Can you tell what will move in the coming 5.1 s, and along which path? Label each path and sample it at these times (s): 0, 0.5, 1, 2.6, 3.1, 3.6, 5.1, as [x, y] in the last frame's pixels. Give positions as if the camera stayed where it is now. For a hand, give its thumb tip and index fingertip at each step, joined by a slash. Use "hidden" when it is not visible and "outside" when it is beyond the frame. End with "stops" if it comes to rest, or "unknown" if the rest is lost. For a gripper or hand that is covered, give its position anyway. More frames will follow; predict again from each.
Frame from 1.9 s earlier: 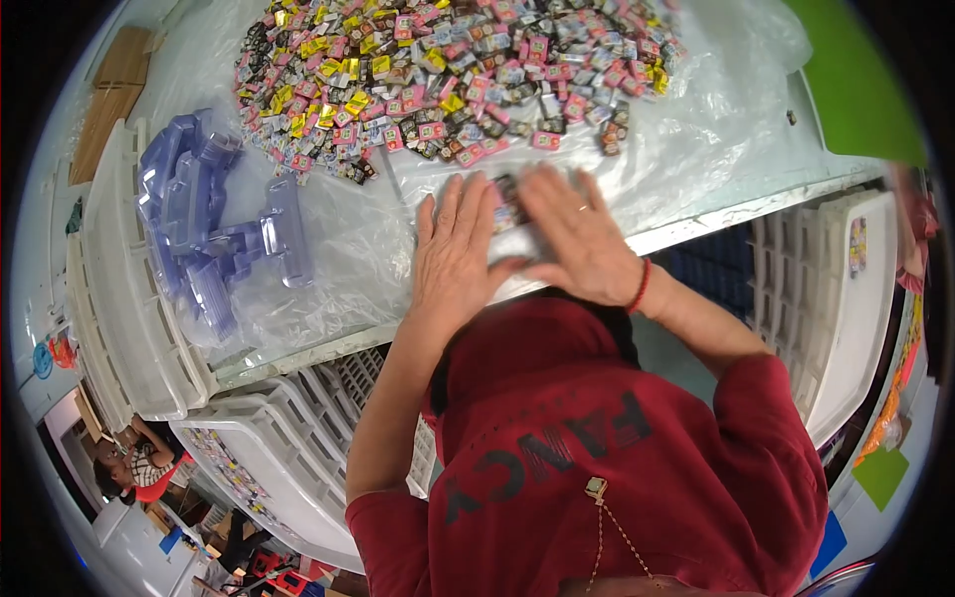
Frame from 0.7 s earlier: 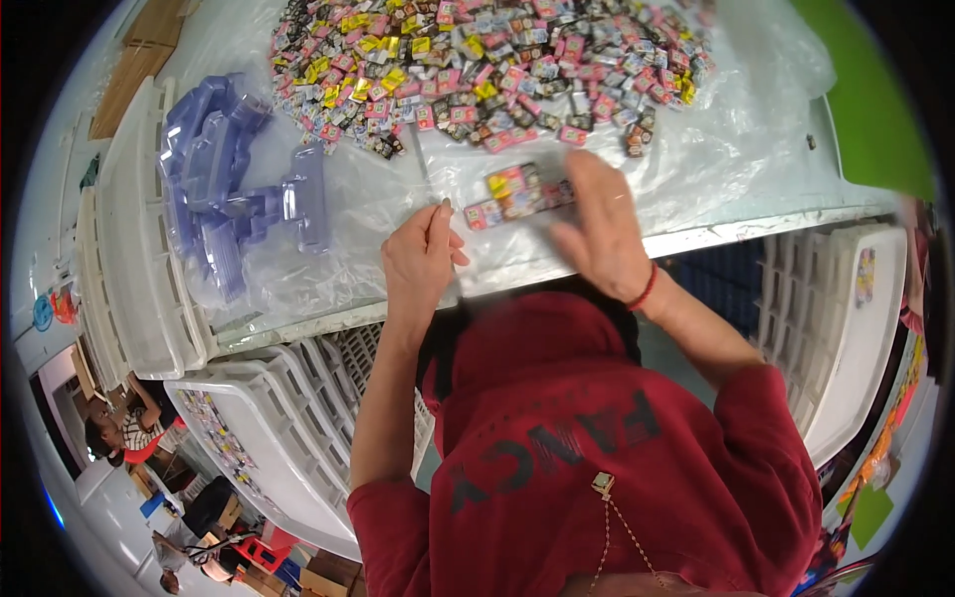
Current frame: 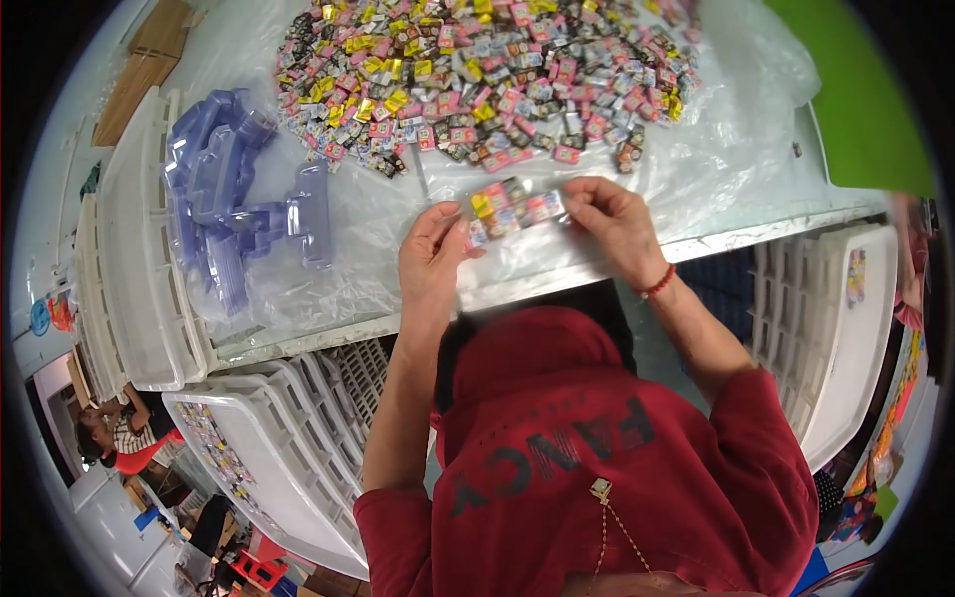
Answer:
clear blister tray filled with colorful erasers: [515, 213] [380, 222] [250, 437] hidden hidden hidden hidden
clear plastic blister tray: hidden hidden hidden hidden hidden [341, 215] [490, 239]
left hand: [459, 222]/[462, 206] [331, 272]/[337, 249] [260, 471]/[255, 463] [296, 506]/[288, 510] [245, 300]/[228, 287] [336, 213]/[328, 216] [494, 183]/[501, 168]
right hand: [566, 203]/[560, 191] [497, 188]/[481, 180] [402, 228]/[392, 224] [394, 288]/[389, 277] [431, 302]/[421, 296] [479, 269]/[466, 262] [530, 160]/[516, 139]

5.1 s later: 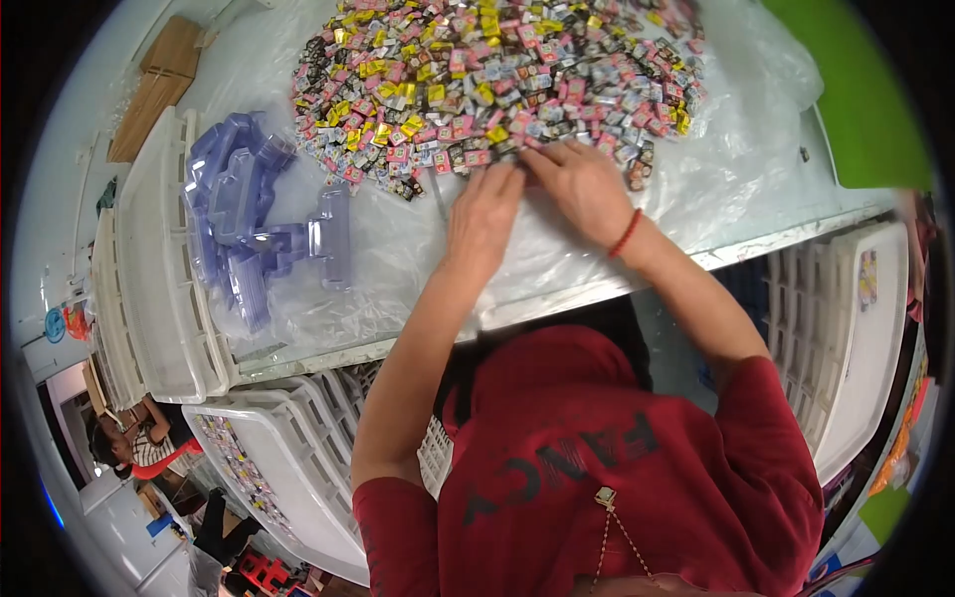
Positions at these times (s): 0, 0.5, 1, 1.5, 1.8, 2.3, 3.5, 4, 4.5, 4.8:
small pink eraser: hidden hidden hidden [515, 254] [503, 254] [492, 273] hidden [504, 260] stops
small black eraser: hidden hidden hidden hidden hidden hidden hidden hidden [525, 207] [528, 253]
left hand: [512, 200]/[518, 185] [504, 196]/[513, 176] [459, 227]/[459, 206] [498, 264]/[493, 253] [500, 265]/[494, 253] [499, 289]/[488, 268] [570, 176]/[570, 155] [556, 190]/[551, 164] [527, 223]/[513, 196] [524, 267]/[517, 245]
right hand: [546, 177]/[532, 156] [539, 184]/[531, 169] [546, 173]/[540, 158] [526, 263]/[520, 244] [518, 259]/[518, 246] [512, 264]/[514, 259] [610, 158]/[610, 138] [598, 169]/[598, 149] [574, 186]/[575, 162] [552, 261]/[549, 238]

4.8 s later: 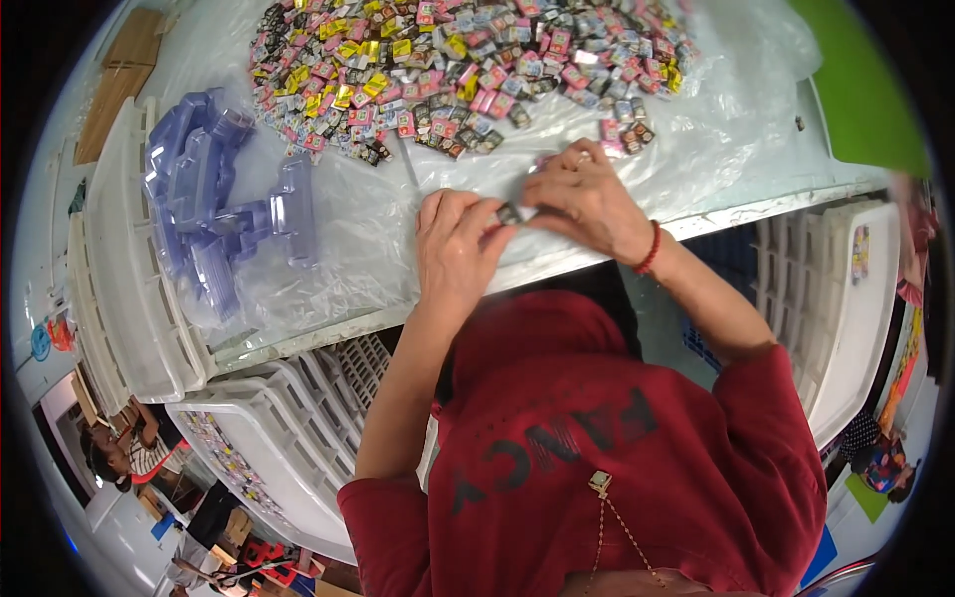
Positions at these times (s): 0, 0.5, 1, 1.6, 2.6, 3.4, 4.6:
small yellow eraser: hidden hidden hidden [404, 43] [514, 197] [520, 209] [520, 209]
small yellow eraser: hidden hidden hidden [386, 83] [430, 201] [541, 195] [535, 205]
left hand: [504, 230]/[496, 207] [499, 236]/[497, 216] [480, 194]/[474, 177] [381, 88]/[372, 70] [444, 209]/[428, 191] [539, 242]/[523, 171] [508, 240]/[480, 187]
right hand: [535, 223]/[531, 198] [527, 228]/[523, 216] [470, 65]/[468, 53] [413, 50]/[409, 35] [528, 226]/[524, 205] [552, 197]/[550, 185] [640, 138]/[643, 123]

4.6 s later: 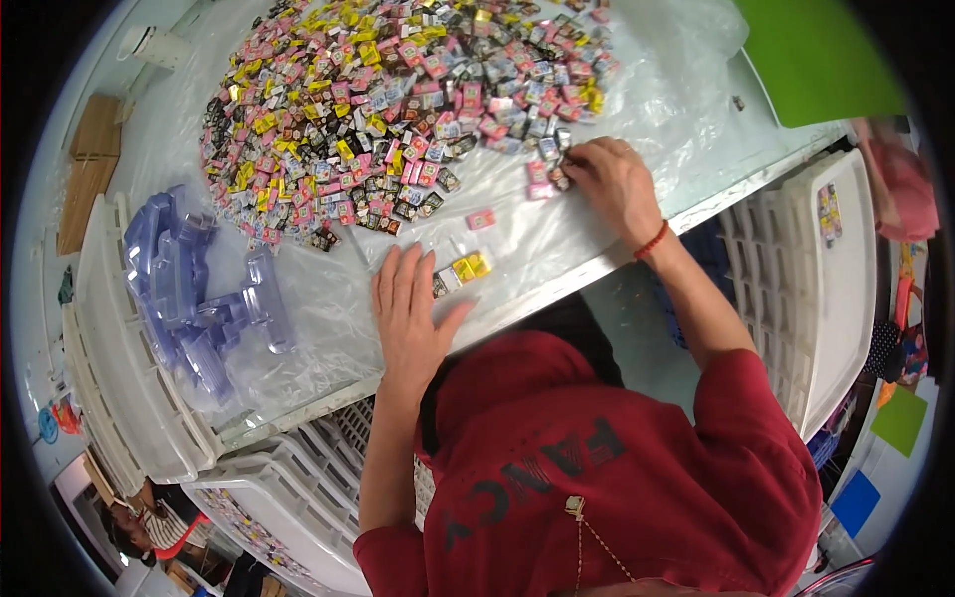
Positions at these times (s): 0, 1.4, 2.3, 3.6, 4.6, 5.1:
small pink eraser: [480, 219] [480, 219] [480, 219] hidden [445, 274] [443, 274]
small brown eraser: [561, 176] [478, 261] [477, 276] stops
left hand: [463, 298]/[426, 254] [471, 308]/[424, 244] [441, 286]/[414, 249] [447, 229]/[458, 201] [438, 289]/[431, 274] [441, 288]/[435, 275]
right hand: [574, 169]/[574, 153] [500, 251]/[498, 247] [504, 210]/[504, 199] [500, 202]/[483, 179] [459, 276]/[451, 261] [466, 282]/[454, 270]

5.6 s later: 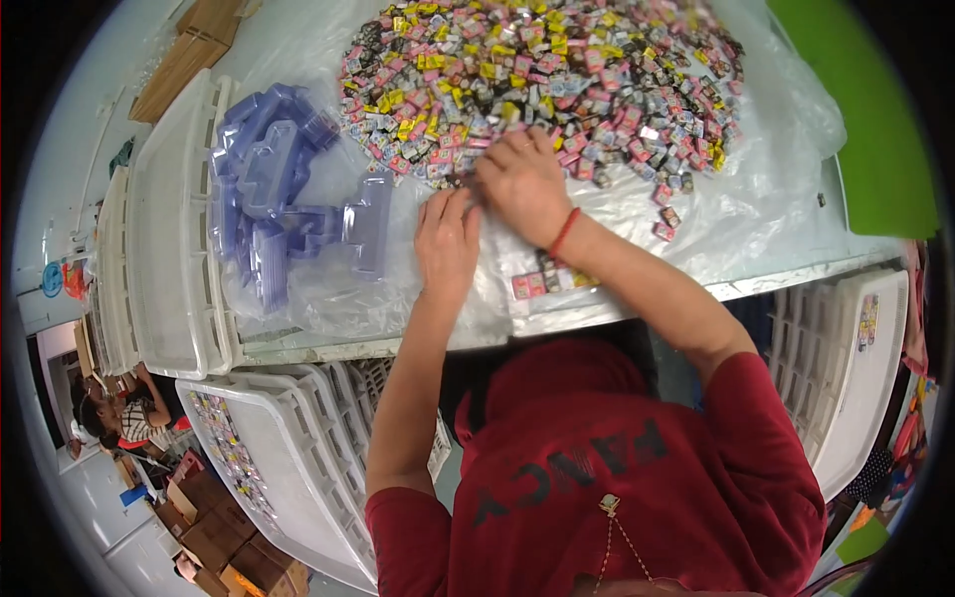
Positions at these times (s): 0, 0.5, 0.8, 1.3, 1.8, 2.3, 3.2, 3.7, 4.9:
small yellow eraser: hidden hidden [546, 148] [570, 191] [607, 225] [628, 220] [640, 220] stops
left hand: [472, 209]/[467, 193] [488, 208]/[485, 198] [545, 155]/[539, 141] [561, 191]/[559, 187] [575, 305]/[574, 246] [582, 319]/[593, 271] [544, 308]/[529, 243] [546, 306]/[528, 241] [566, 302]/[577, 252]
right hand: [488, 180]/[488, 170] [557, 210]/[563, 199] [584, 202]/[589, 191] [580, 195]/[566, 175] [616, 235]/[607, 212] [638, 229]/[632, 208] [592, 296]/[586, 278] [588, 277]/[586, 263] [589, 271]/[593, 265]

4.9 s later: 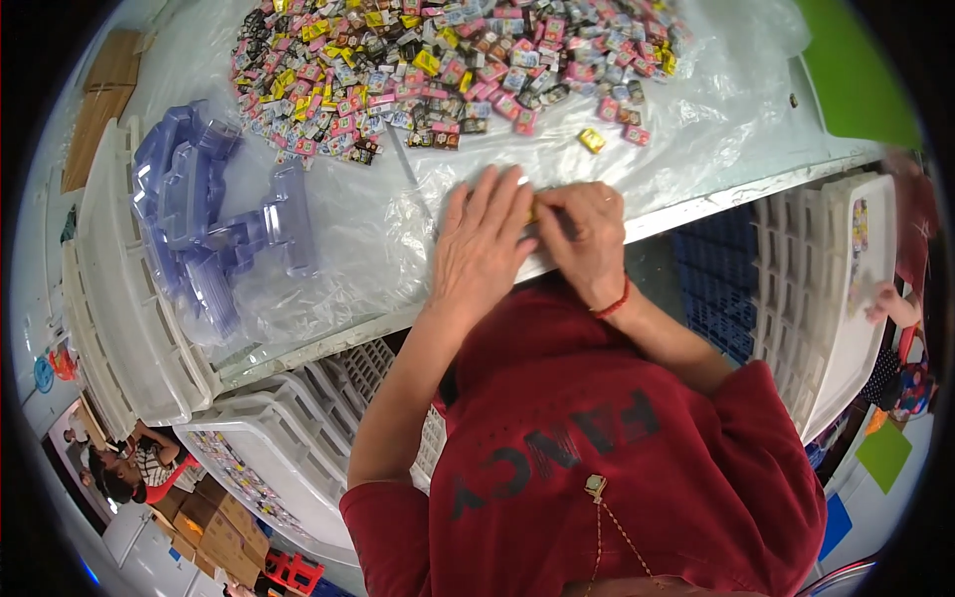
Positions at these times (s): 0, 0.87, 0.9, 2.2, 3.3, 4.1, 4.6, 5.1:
left hand: [525, 246]/[525, 190] [521, 243]/[538, 194] [522, 242]/[538, 195] [528, 225]/[533, 206] [555, 239]/[534, 174] [501, 238]/[495, 203] [582, 232]/[557, 168] [479, 262]/[420, 209]
right hand: [543, 208]/[545, 201] [552, 222]/[550, 200] [552, 222]/[552, 201] [556, 217]/[554, 202] [563, 211]/[553, 169] [550, 215]/[541, 168] [583, 189]/[567, 177] [593, 188]/[587, 164]

